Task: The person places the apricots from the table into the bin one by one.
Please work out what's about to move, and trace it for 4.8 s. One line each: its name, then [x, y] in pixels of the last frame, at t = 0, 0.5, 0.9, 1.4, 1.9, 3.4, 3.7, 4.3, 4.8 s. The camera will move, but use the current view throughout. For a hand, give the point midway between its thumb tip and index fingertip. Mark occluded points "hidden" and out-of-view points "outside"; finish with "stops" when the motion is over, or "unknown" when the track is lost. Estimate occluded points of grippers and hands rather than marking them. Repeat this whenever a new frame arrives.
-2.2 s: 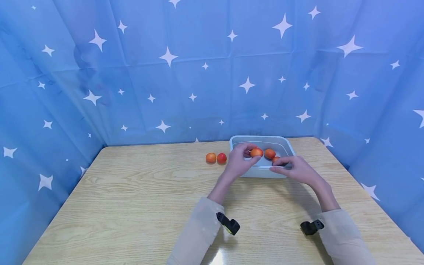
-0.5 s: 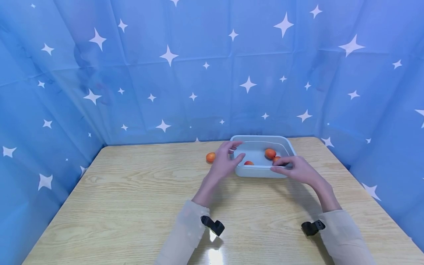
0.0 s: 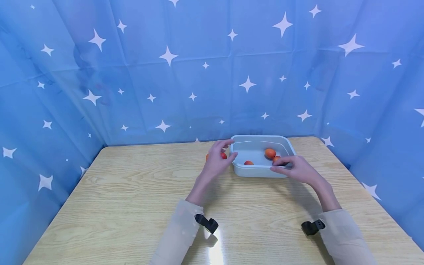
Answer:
yellow-orange apricot: [211, 157] [211, 157] [211, 157] [211, 157] [211, 157] [210, 153] [213, 150] [218, 147] [226, 145]
left hand: [241, 148] [232, 147] [226, 148] [221, 152] [218, 157] [219, 152] [221, 149] [226, 145] [235, 144]

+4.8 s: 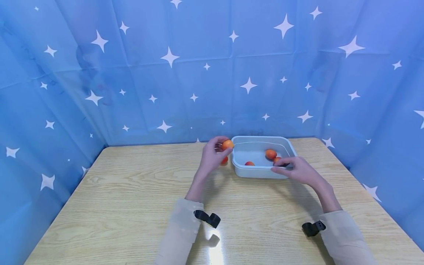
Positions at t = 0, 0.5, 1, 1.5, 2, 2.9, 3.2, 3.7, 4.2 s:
yellow-orange apricot: [227, 146] [238, 145] [249, 149] [257, 155] hidden hidden hidden hidden hidden
left hand: [236, 144] [246, 143] [257, 149] [264, 153] [263, 152] [246, 146] [240, 145] [233, 147] [229, 151]

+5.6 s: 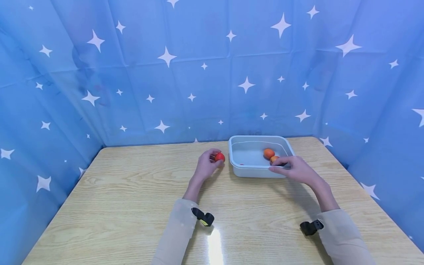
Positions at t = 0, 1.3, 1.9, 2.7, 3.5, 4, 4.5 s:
red apricot: [219, 158] [225, 146] [236, 145] [253, 150] [267, 162] stops
left hand: [227, 157] [232, 144] [243, 143] [262, 149] [270, 151] stops

